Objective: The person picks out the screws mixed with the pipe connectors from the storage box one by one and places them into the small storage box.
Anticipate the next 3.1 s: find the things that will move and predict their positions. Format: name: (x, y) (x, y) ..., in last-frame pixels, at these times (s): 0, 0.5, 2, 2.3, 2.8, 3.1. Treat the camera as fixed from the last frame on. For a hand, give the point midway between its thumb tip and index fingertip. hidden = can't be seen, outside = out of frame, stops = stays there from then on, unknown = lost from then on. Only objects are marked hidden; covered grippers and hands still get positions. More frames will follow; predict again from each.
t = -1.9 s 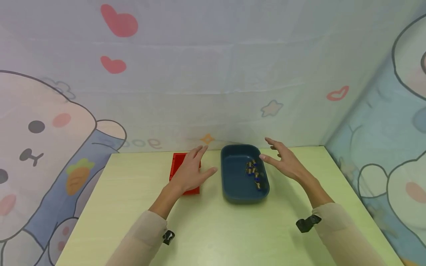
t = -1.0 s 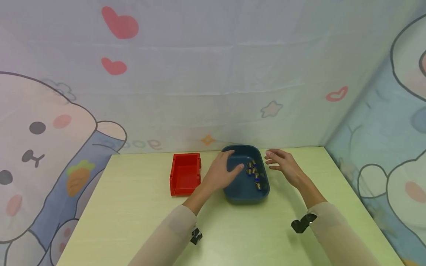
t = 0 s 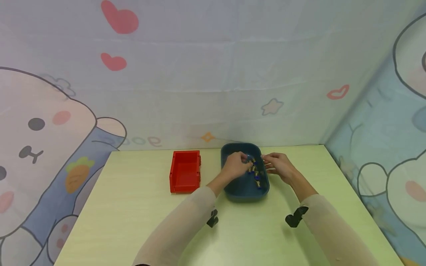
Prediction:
left hand: (245, 159) (243, 163) (240, 168) (241, 169) stops

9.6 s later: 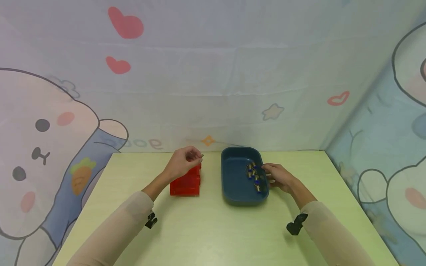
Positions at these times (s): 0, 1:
small dark screw: (202, 157) (191, 156)
left hand: (201, 158) (192, 157)

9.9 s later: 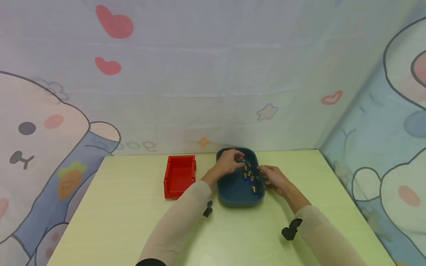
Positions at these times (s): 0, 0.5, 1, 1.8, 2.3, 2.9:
left hand: (241, 158) (240, 161) (239, 163) (239, 167) (239, 167) (238, 162)

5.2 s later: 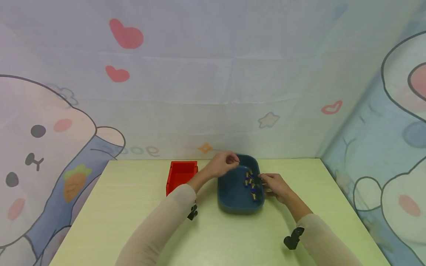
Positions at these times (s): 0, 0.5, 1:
small dark screw: (240, 164) (234, 162) (226, 158)
left hand: (235, 161) (230, 161) (223, 158)

